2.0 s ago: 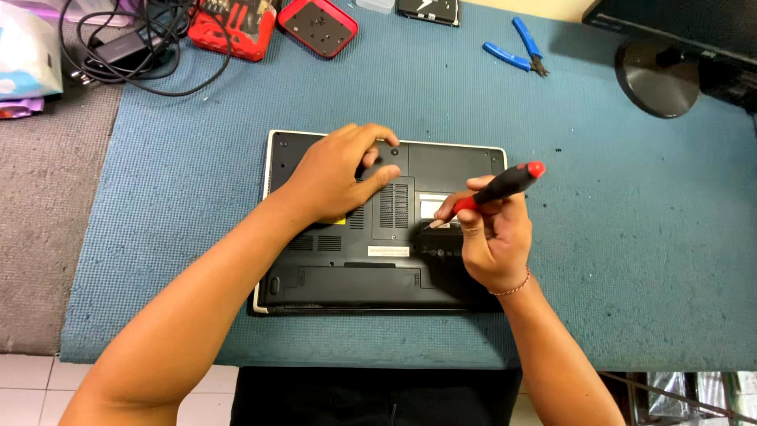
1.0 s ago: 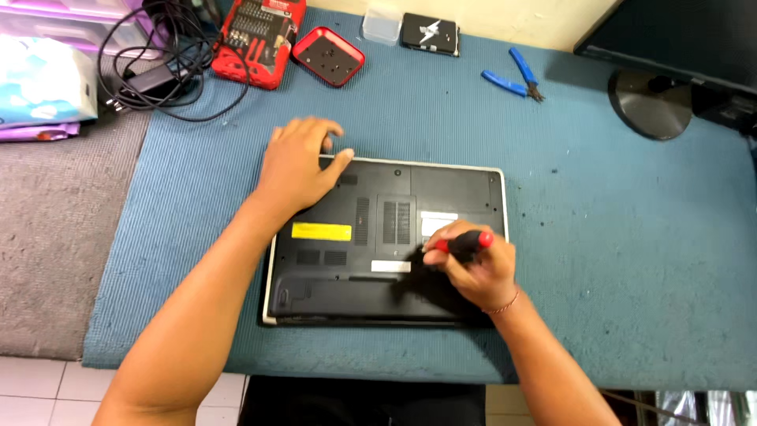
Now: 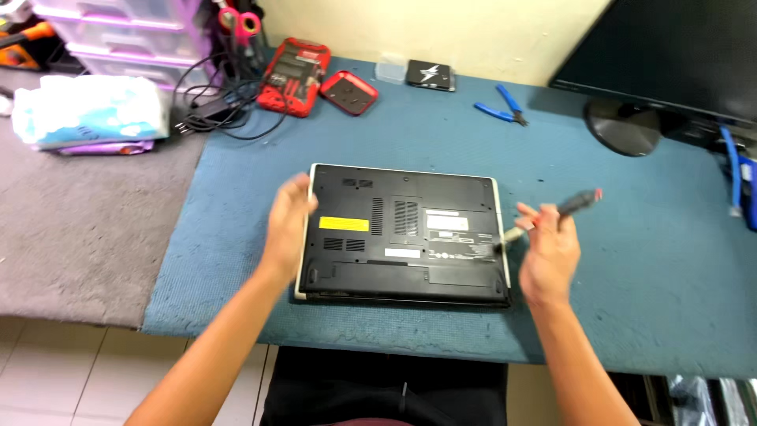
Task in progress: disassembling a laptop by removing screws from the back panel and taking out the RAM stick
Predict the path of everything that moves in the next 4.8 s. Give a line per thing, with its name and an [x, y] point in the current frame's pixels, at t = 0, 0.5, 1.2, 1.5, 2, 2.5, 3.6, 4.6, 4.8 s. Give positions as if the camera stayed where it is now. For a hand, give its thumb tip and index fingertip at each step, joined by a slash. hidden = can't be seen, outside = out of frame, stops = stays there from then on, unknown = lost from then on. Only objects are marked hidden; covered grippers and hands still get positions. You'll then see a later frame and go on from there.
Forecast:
black laptop with white trim: [403, 234] [413, 195] stops
red and black screwdriver: [546, 218] [534, 189] [468, 160] [461, 167] [464, 170] [455, 172] [458, 161] [456, 160] [455, 155]
left hand: [300, 189]/[295, 176] [338, 187]/[319, 162] [394, 173]/[391, 145] [392, 173]/[390, 147] [394, 174]/[391, 149] [416, 178]/[425, 160] [474, 142]/[481, 132] [475, 151]/[461, 138] [474, 149]/[457, 137]
right hand: [550, 209]/[547, 209] [545, 184]/[531, 185] [455, 166]/[456, 158] [450, 172]/[452, 162] [441, 177]/[462, 166] [434, 175]/[450, 174] [442, 172]/[448, 168] [444, 174]/[441, 170] [438, 174]/[460, 169]

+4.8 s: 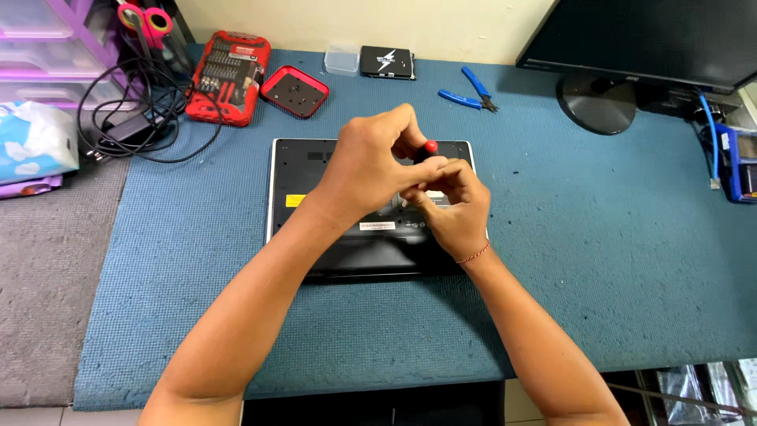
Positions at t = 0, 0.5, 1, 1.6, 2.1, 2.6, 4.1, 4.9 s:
left hand: [439, 164]/[417, 151] [439, 163]/[412, 155] [442, 175]/[416, 140] [439, 171]/[432, 161] [442, 165]/[446, 143] [447, 162]/[434, 152] [455, 163]/[435, 159] [446, 162]/[450, 120]
right hand: [401, 191]/[427, 182] [408, 183]/[417, 182] [408, 188]/[411, 193] [415, 187]/[412, 189] [408, 183]/[415, 188] [419, 184]/[422, 191] [425, 190]/[426, 199] [412, 187]/[420, 177]

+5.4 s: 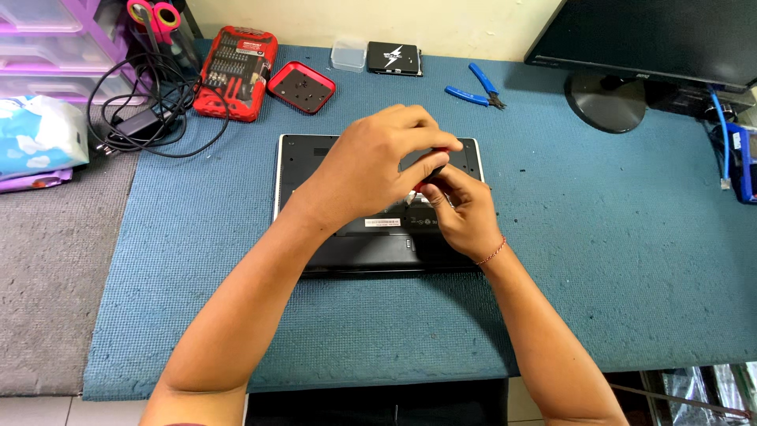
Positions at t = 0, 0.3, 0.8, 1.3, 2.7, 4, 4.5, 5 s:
left hand: [444, 156]/[459, 144] [449, 159]/[445, 150] [464, 165]/[435, 134] [433, 161]/[458, 151] [448, 163]/[441, 153] [446, 163]/[448, 149] [461, 173]/[434, 139] [446, 153]/[447, 145]
right hand: [423, 183]/[419, 175] [410, 191]/[409, 177] [417, 185]/[418, 179] [424, 186]/[419, 156] [411, 190]/[412, 177] [417, 188]/[427, 168] [417, 188]/[419, 179] [427, 184]/[421, 165]

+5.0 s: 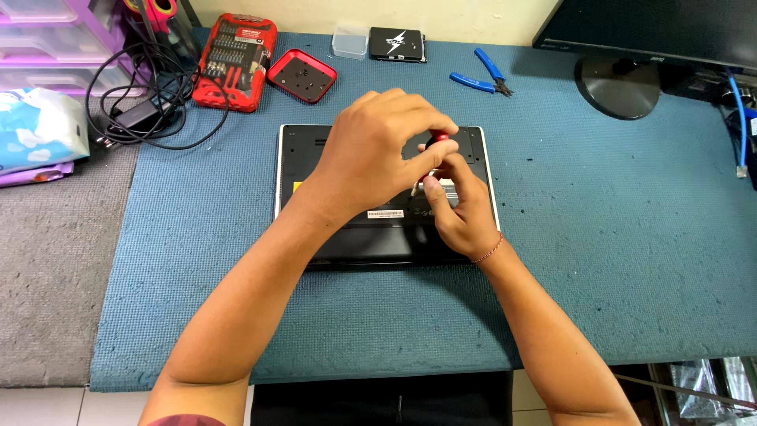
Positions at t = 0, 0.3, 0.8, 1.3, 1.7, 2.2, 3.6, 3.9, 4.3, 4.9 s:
red and black screwdriver: [427, 168] [429, 167] [433, 161] [431, 169] [428, 175] [430, 167] [461, 157] [492, 144] [497, 154] [487, 156]
left hand: [449, 141]/[450, 133] [461, 150]/[437, 140] [442, 149]/[453, 112] [463, 158]/[437, 142] [467, 154]/[433, 154] [437, 144]/[468, 138] [434, 131]/[400, 140] [402, 182]/[398, 155] [407, 175]/[405, 165] [417, 167]/[417, 164]
right hand: [429, 174]/[423, 155] [414, 182]/[426, 166] [432, 173]/[428, 164] [429, 181]/[422, 169] [415, 181]/[425, 171] [432, 180]/[429, 155] [445, 171]/[461, 141] [480, 152]/[507, 127] [484, 163]/[515, 136] [477, 165]/[498, 140]

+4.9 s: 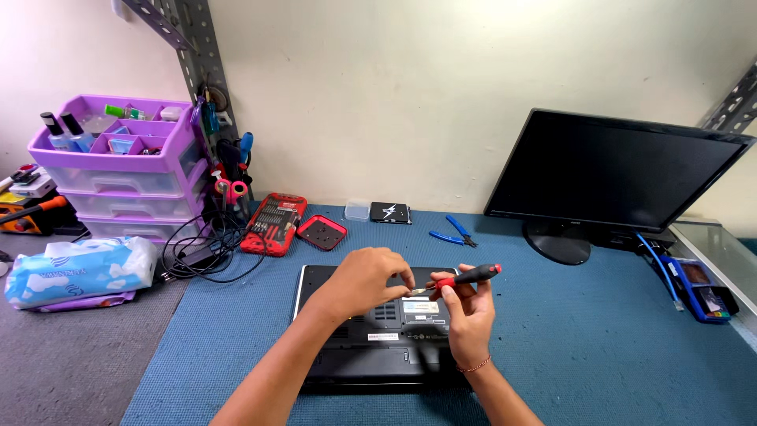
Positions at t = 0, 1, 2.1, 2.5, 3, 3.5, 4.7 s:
red and black screwdriver: [454, 282] [428, 293] [415, 307] [413, 303] stops
left hand: [406, 290]/[406, 287] [404, 299]/[402, 284] [414, 296]/[427, 287] [419, 288]/[426, 282] [422, 290]/[412, 279] [434, 293]/[413, 282] [425, 293]/[418, 278]
right hand: [448, 287]/[460, 271] [423, 298]/[436, 272] [403, 313]/[410, 315] [399, 310]/[404, 305] [401, 309]/[403, 302] [401, 315]/[416, 312] [408, 310]/[406, 311]

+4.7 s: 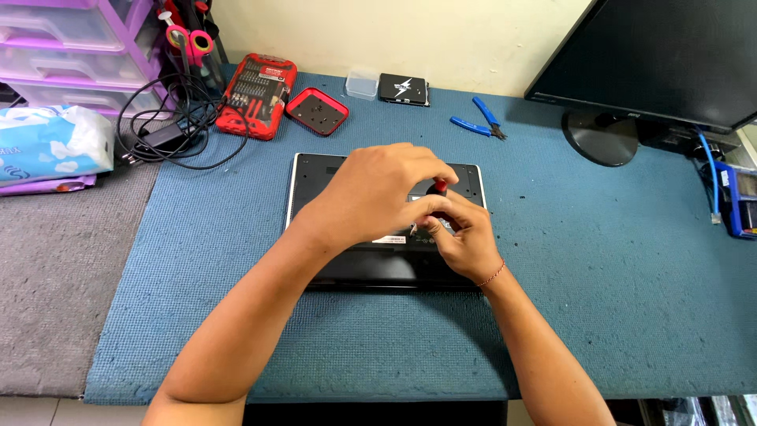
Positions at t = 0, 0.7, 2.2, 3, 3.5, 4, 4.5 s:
left hand: [450, 205]/[442, 184] [445, 192]/[434, 183] [449, 189]/[449, 188] [456, 197]/[430, 192] [463, 187]/[432, 171] [450, 187]/[452, 182] [460, 192]/[440, 186]
right hand: [421, 216]/[418, 217] [410, 223]/[413, 206] [409, 222]/[427, 200] [427, 218]/[420, 225] [423, 214]/[425, 210] [427, 213]/[419, 212] [419, 219]/[423, 206]

